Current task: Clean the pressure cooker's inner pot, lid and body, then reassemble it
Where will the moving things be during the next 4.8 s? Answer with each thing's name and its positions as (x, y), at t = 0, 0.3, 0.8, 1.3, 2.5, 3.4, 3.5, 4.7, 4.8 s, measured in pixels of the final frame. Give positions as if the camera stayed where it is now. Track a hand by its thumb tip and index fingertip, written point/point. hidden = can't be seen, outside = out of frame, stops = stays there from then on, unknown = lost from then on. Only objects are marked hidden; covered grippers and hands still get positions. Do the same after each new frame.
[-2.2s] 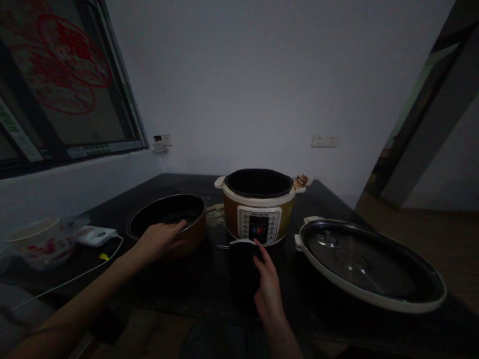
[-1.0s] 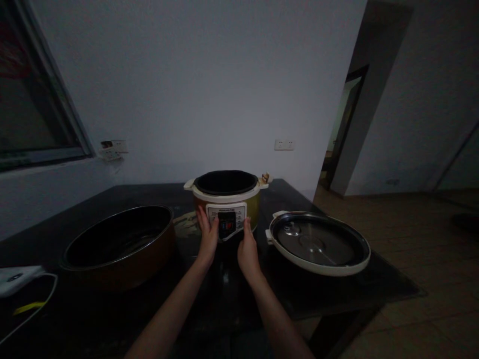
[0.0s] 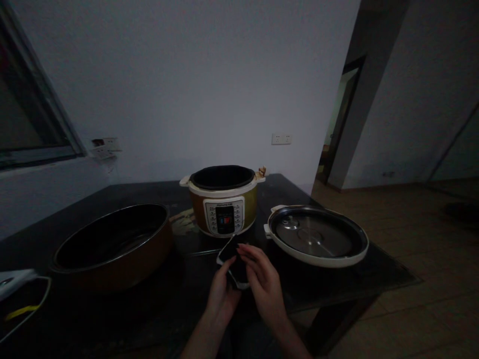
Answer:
black cleaning cloth with white edge: (235, 263) (253, 252) (263, 228) (256, 240) (174, 276) (172, 280) (171, 279) (228, 251) (229, 250)
round pressure cooker lid: (316, 235) (316, 235) (315, 235) (314, 253) (243, 271) (244, 272) (244, 271) (243, 258) (243, 259)
left hand: (235, 259)/(237, 254) (249, 244)/(251, 242) (270, 228)/(272, 227) (270, 246)/(262, 231) (188, 268)/(182, 263) (187, 268)/(176, 261) (187, 266)/(175, 260) (238, 275)/(243, 245) (242, 276)/(244, 245)
right hand: (249, 265)/(242, 248) (348, 275)/(340, 258) (345, 217)/(345, 209) (346, 238)/(347, 224) (291, 261)/(288, 249) (284, 257)/(283, 246) stops

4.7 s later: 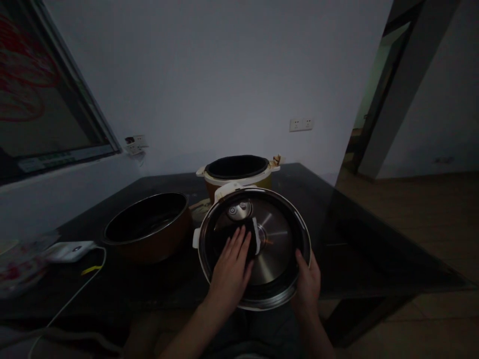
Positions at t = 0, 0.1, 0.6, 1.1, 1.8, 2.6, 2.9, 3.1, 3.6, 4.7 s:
black cleaning cloth with white edge: (239, 237) (241, 236) (260, 219) (260, 218) (266, 270) (260, 220) (252, 231) (234, 246) (235, 230) (243, 224)
left hand: (249, 260)/(254, 232) (254, 261)/(255, 232) (269, 235)/(275, 213) (266, 233)/(274, 214) (261, 298)/(280, 277) (264, 237)/(272, 217) (252, 253)/(262, 231) (233, 270)/(242, 244) (241, 248)/(239, 221) (260, 243)/(250, 214)
right hand: (297, 249)/(298, 238) (296, 249)/(298, 238) (302, 249)/(298, 237) (308, 250)/(300, 238) stops

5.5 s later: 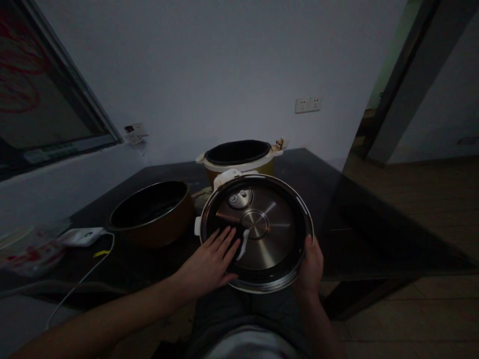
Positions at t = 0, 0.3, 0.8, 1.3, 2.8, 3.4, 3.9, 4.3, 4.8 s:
black cleaning cloth with white edge: (231, 242) (234, 256) (265, 251) (275, 222) (256, 218) (246, 254) (265, 225) (239, 230) (254, 249)
left hand: (236, 275)/(239, 242) (236, 291)/(249, 264) (266, 283)/(283, 265) (280, 245)/(296, 225) (257, 238)/(266, 215) (249, 280)/(258, 253) (271, 246)/(278, 223) (240, 250)/(250, 224) (252, 272)/(267, 248)

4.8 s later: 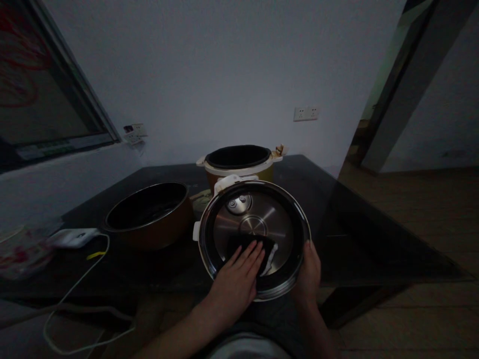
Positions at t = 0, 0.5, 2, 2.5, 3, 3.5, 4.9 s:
black cleaning cloth with white edge: (253, 254) (247, 224) (247, 229) (261, 241) (260, 252) (266, 247) (247, 201)
left hand: (251, 278)/(266, 253) (251, 244)/(260, 219) (244, 244)/(260, 226) (252, 258)/(275, 244) (255, 265)/(270, 252) (261, 255)/(274, 251) (244, 216)/(254, 198)

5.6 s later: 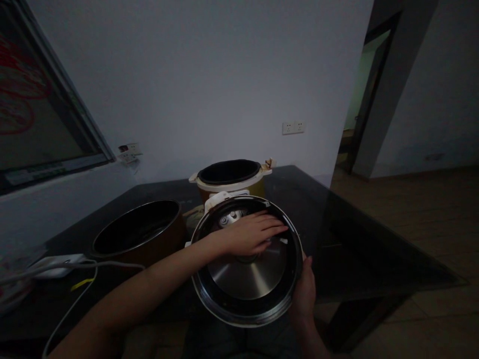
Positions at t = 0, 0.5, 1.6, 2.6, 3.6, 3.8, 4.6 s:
black cleaning cloth with white edge: (271, 227) (257, 216) (282, 269) (281, 272) (260, 292) (259, 293) (216, 288)
left hand: (270, 243)/(287, 229) (257, 230)/(267, 214) (281, 291)/(290, 288) (291, 298)/(296, 286) (274, 328)/(282, 295) (270, 332)/(284, 301) (205, 332)/(226, 311)
right hand: (307, 254)/(291, 242) (307, 253)/(291, 240) (311, 257)/(291, 247) (316, 256)/(289, 242) (315, 255)/(290, 241) (312, 254)/(291, 243) (294, 250)/(289, 239)

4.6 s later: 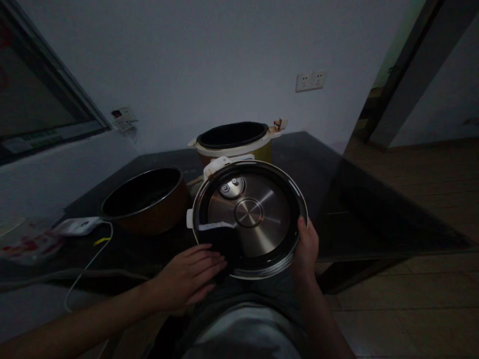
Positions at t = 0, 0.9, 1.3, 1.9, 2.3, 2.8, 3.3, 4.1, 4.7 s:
black cleaning cloth with white edge: (220, 247) (219, 189) (204, 213) (218, 258) (204, 233) (204, 199) (195, 229) (205, 225) (186, 226)
left hand: (211, 282)/(230, 266) (201, 202)/(205, 202) (187, 230)/(204, 216) (207, 280)/(221, 270) (191, 240)/(205, 241) (196, 195)/(217, 201) (178, 230)/(194, 213) (187, 242)/(194, 208) (174, 229)/(180, 217)

